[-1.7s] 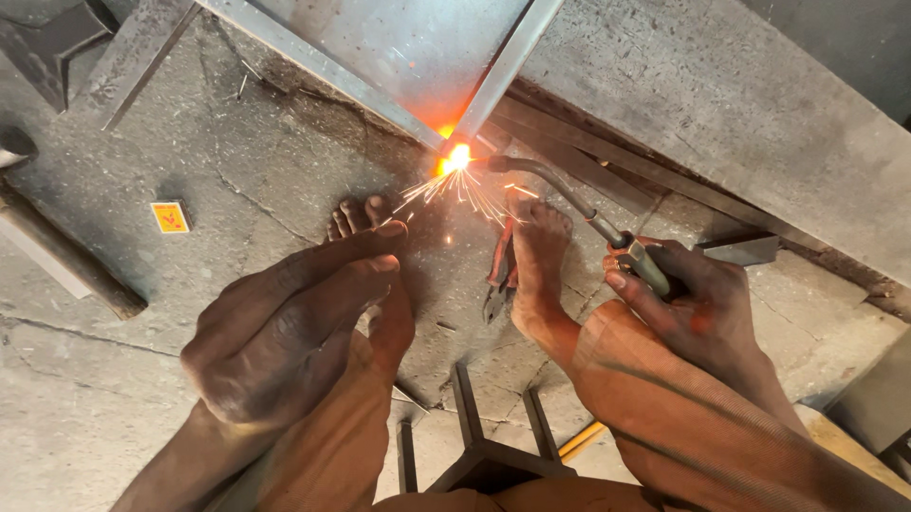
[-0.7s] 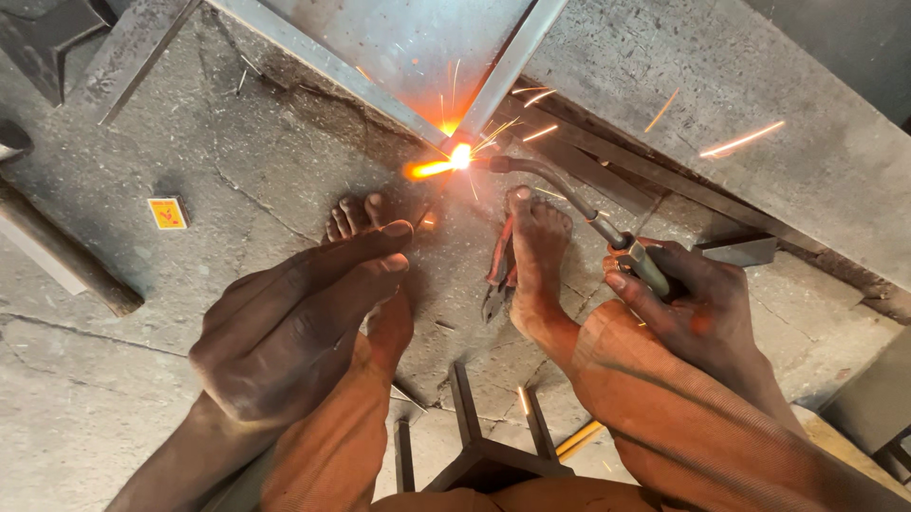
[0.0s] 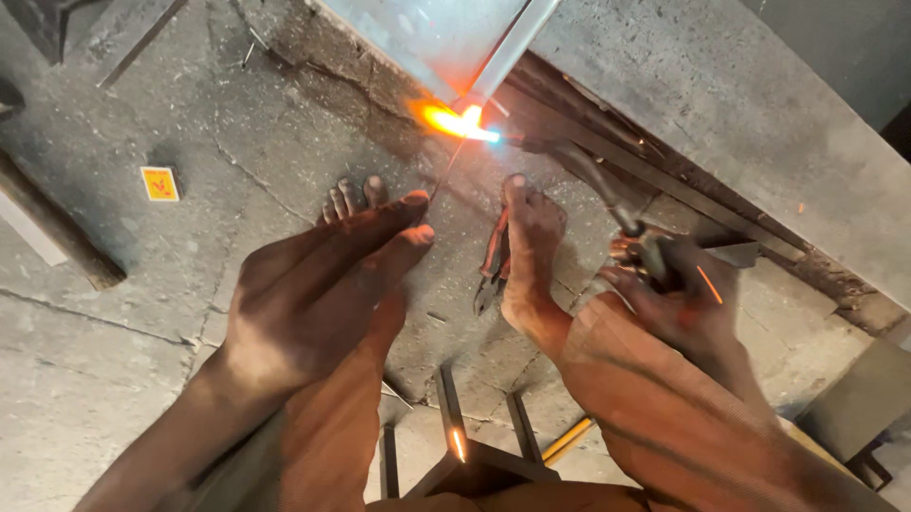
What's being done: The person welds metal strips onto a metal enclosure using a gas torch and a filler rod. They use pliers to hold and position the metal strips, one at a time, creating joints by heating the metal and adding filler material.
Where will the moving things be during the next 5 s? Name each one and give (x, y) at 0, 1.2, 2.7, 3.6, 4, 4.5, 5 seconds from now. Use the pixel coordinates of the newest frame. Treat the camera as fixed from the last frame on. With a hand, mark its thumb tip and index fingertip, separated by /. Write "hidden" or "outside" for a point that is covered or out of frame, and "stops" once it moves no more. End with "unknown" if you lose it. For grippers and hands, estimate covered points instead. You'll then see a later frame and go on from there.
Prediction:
gas welding torch: (626, 220) (608, 219) (604, 225) stops
left hand: (403, 250)/(414, 227) (369, 233)/(398, 212) (379, 232)/(404, 211) (380, 232)/(408, 205) (378, 240)/(409, 209) (387, 227)/(410, 203) (381, 231)/(412, 203)
right hand: (588, 303)/(604, 269) (591, 272)/(617, 232) (589, 274)/(615, 233) stops

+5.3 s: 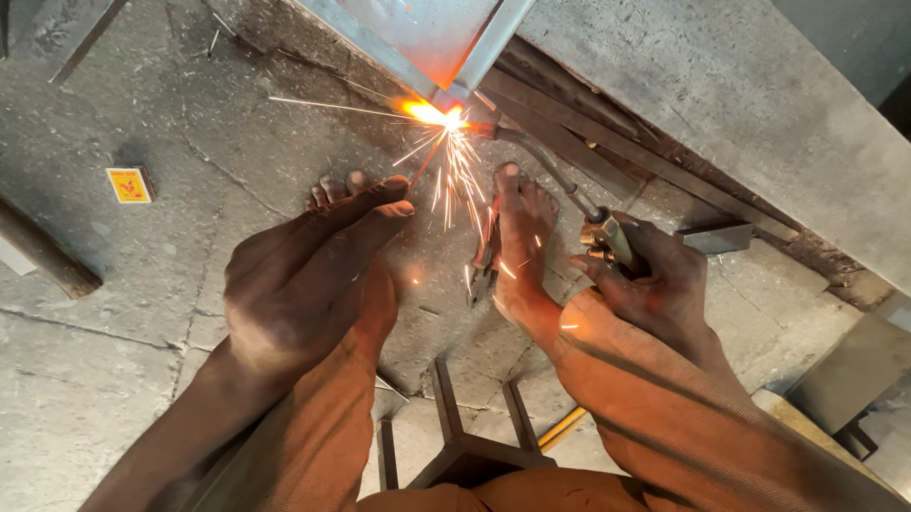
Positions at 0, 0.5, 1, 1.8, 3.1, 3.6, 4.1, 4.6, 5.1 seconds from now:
gas welding torch: (592, 212) (591, 211) (590, 209) (592, 205) hidden hidden outside outside (886, 56)
thin filler rod: (424, 162) (426, 159) (424, 157) (275, 116) (228, 71) (228, 71) hidden hidden hidden
rectangular sheet-metal enclosure: (424, 31) (424, 31) (424, 31) (424, 31) (424, 31) (424, 31) (424, 31) (424, 31) outside
left hand: (366, 237)/(393, 202) (361, 234)/(395, 200) (372, 223)/(394, 196) (244, 136)/(250, 124) outside outside outside outside outside
right hand: (578, 262)/(602, 218) (578, 263)/(602, 217) (576, 261)/(600, 215) (591, 260)/(608, 233) (540, 96)/(562, 94) unknown

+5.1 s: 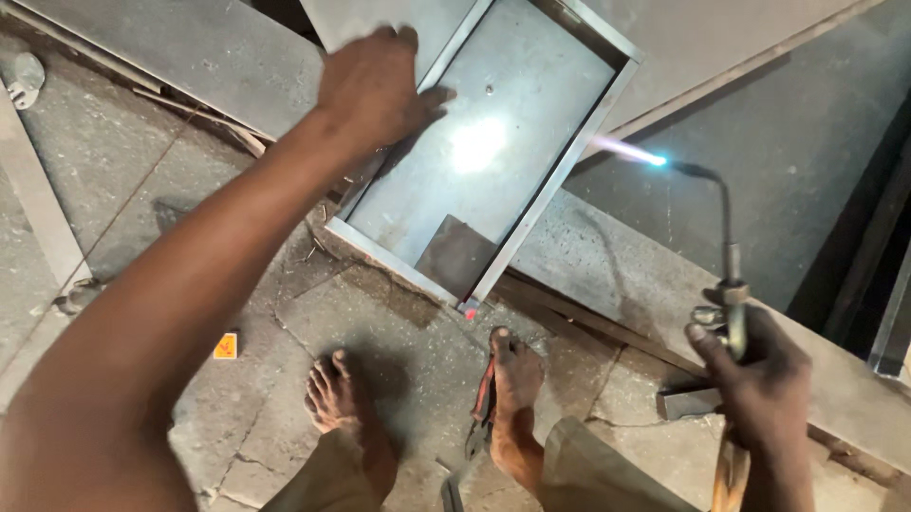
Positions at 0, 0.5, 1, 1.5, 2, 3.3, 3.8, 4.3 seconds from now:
gas welding torch: (733, 282) (619, 300) (523, 297) (494, 294) stops
rectangular sheet-metal enclosure: (484, 142) (461, 145) (399, 196) (429, 209) (438, 209) (447, 219) (447, 222) (445, 211)
small dark metal plate: (455, 255) (375, 220) hidden hidden hidden hidden hidden hidden
left hand: (430, 91)/(403, 51) (478, 75)/(461, 63) (521, 84)/(518, 47) (562, 65)/(555, 86) (555, 63)/(520, 73) (562, 77)/(542, 91) (566, 81)/(539, 86) (578, 75)/(551, 69)
right hand: (691, 329)/(712, 296) (604, 357)/(618, 319) (530, 351)/(548, 327) (501, 344)/(525, 329) (498, 341)/(513, 311) (504, 342)/(524, 315) (503, 346)/(516, 312) (502, 346)/(523, 323)

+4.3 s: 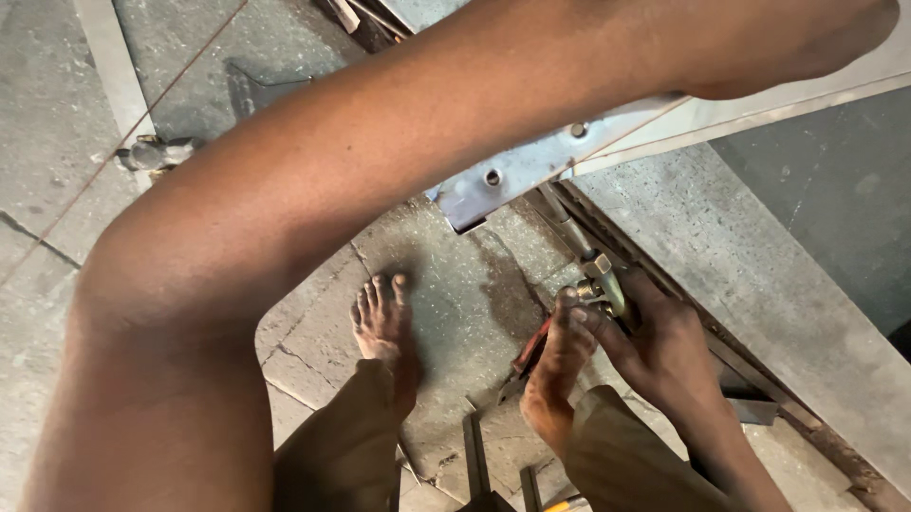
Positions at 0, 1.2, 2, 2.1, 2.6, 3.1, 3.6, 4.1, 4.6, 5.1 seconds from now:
rectangular sheet-metal enclosure: (555, 151) (571, 150) (573, 145) (573, 144) (573, 144) (572, 146) (571, 147) (565, 148) stops
left hand: (827, 12)/outside (855, 2)/(794, 13) (847, 4)/(788, 5) (855, 8)/(793, 11) (893, 1)/(817, 5) outside/(830, 5) outside/(835, 8) outside/(796, 31) (877, 0)/(774, 23) (873, 7)/(764, 31)
right hand: (586, 318)/(614, 298) (590, 314)/(609, 270) (592, 314)/(613, 273) (591, 313)/(611, 272) (587, 314)/(609, 274) (584, 312)/(604, 276) (589, 314)/(614, 282) stops

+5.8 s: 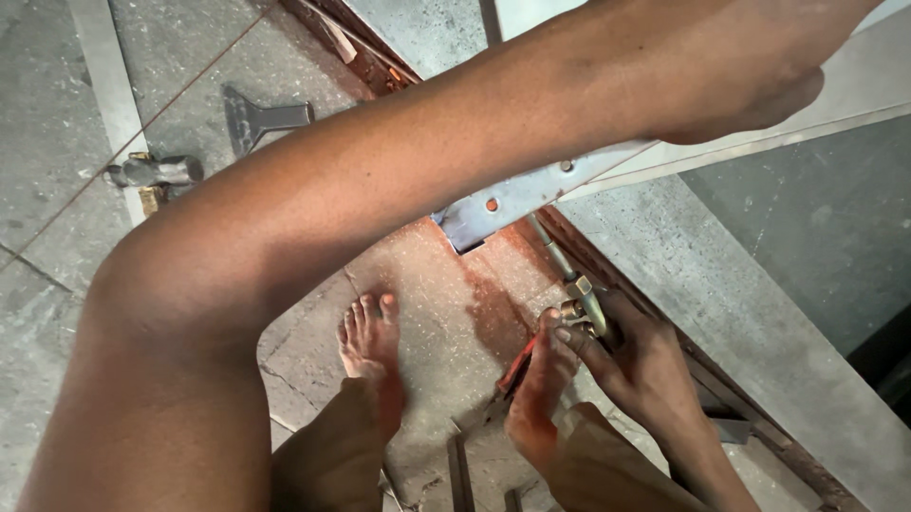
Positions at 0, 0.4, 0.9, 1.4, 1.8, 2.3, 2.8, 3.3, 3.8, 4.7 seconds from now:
gas welding torch: (575, 282) (574, 279) (571, 276) stops
rectangular sheet-metal enclosure: (555, 181) (571, 167) (583, 148) (592, 142) stops
left hand: (801, 43)/(835, 22) (786, 37)/outside (764, 55)/(767, 6) (763, 56)/(773, 1) (764, 53)/(768, 3) (760, 52)/outside (763, 46)/outside (759, 52)/(766, 3) (773, 53)/outside (767, 48)/(774, 3)
right hand: (574, 335)/(589, 306) (570, 329)/(586, 280) (561, 324)/(579, 279) (560, 321)/(582, 287) (564, 321)/(583, 296) (560, 319)/(584, 291) (562, 315)/(583, 291) (565, 321)/(584, 285) (563, 321)/(583, 280) (561, 322)/(580, 287)

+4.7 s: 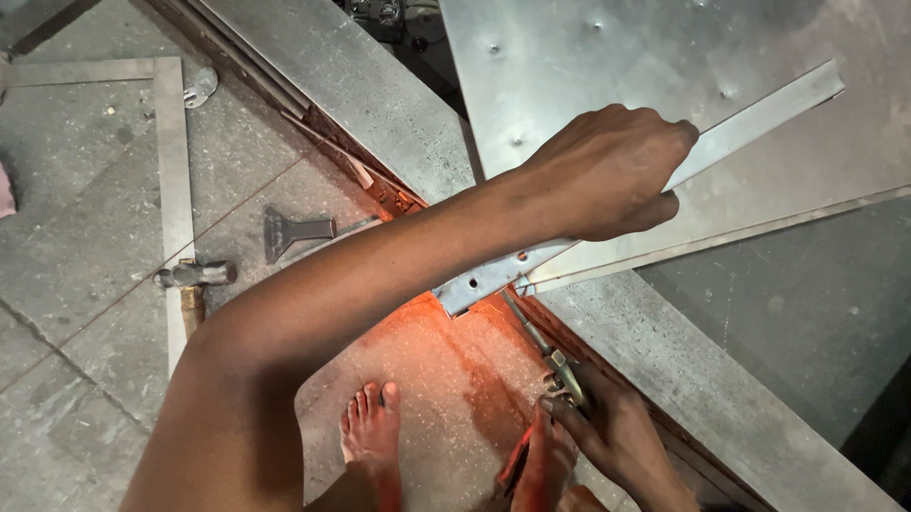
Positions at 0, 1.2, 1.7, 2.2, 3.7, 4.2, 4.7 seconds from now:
gas welding torch: (552, 356) (551, 358) (554, 354) (552, 350) (786, 269) (796, 385) (668, 367)
rectangular sheet-metal enclosure: (555, 250) (550, 254) (547, 254) (547, 254) (580, 148) (538, 207) (538, 207)
left hand: (657, 190)/(655, 163) (650, 194)/(651, 160) (651, 193)/(654, 159) (649, 192)/(649, 162) (437, 135)/(412, 168) (339, 245)/(338, 239) (363, 342)/(360, 336)
right hand: (547, 403)/(562, 371) (550, 404)/(572, 394) (553, 401)/(571, 386) (551, 397)/(566, 374) (743, 300)/(772, 280) (750, 424)/(775, 410) (652, 431)/(669, 392)

